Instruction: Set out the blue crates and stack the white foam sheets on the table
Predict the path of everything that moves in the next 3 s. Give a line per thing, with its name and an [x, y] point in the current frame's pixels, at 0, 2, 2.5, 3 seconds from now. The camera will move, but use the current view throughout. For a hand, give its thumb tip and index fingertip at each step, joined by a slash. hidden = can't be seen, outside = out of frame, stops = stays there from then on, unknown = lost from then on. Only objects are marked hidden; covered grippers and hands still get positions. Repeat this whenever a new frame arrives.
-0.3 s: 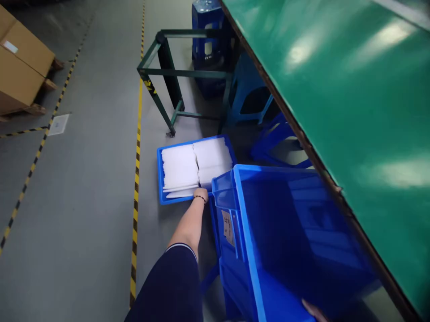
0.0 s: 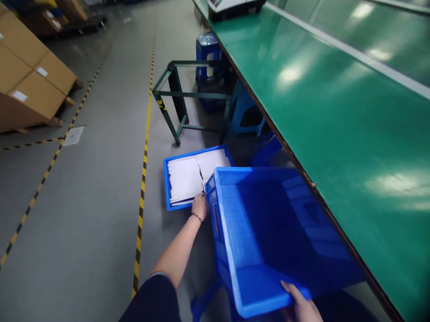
empty blue plastic crate: [275, 233] [199, 177] stops
blue plastic crate with label: hidden [255, 232] [249, 242] [242, 253]
left hand: [207, 202]/[207, 197] [228, 234]/[224, 229] unknown
right hand: [276, 274]/[278, 276] outside/[402, 298] unknown

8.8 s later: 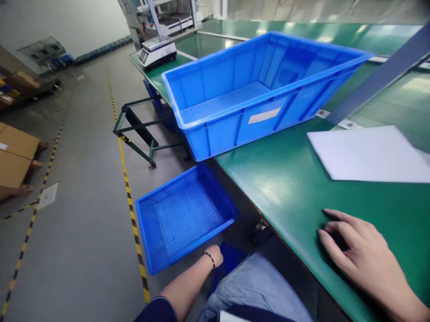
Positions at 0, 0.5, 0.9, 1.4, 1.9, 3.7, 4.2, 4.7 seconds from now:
left hand: [224, 254]/[222, 248] [189, 248]/[189, 242] [192, 255]/[196, 246] [196, 257]/[193, 249] [193, 258]/[189, 249] [154, 249]/[150, 245] [143, 250]/[141, 249] [154, 251]/[151, 250]

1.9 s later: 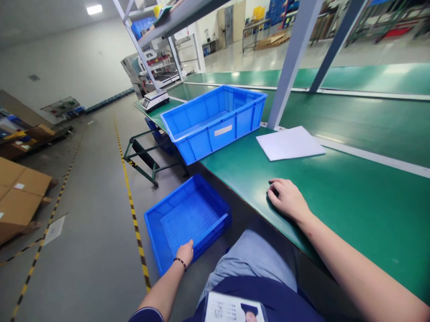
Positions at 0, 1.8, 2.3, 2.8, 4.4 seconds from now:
left hand: [195, 251]/[192, 245] [161, 250]/[157, 248] [151, 253]/[149, 254] [161, 255]/[158, 255] [160, 247]/[152, 248]

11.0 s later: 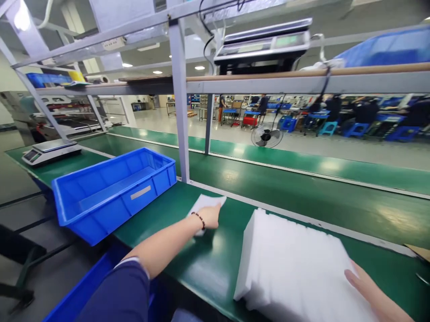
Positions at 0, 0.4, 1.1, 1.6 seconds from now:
stack of white foam sheets: hidden [277, 256] [197, 188] [209, 192]
left hand: [213, 223]/[219, 203] [241, 225]/[241, 216] [174, 173]/[169, 167] [242, 271]/[256, 270]

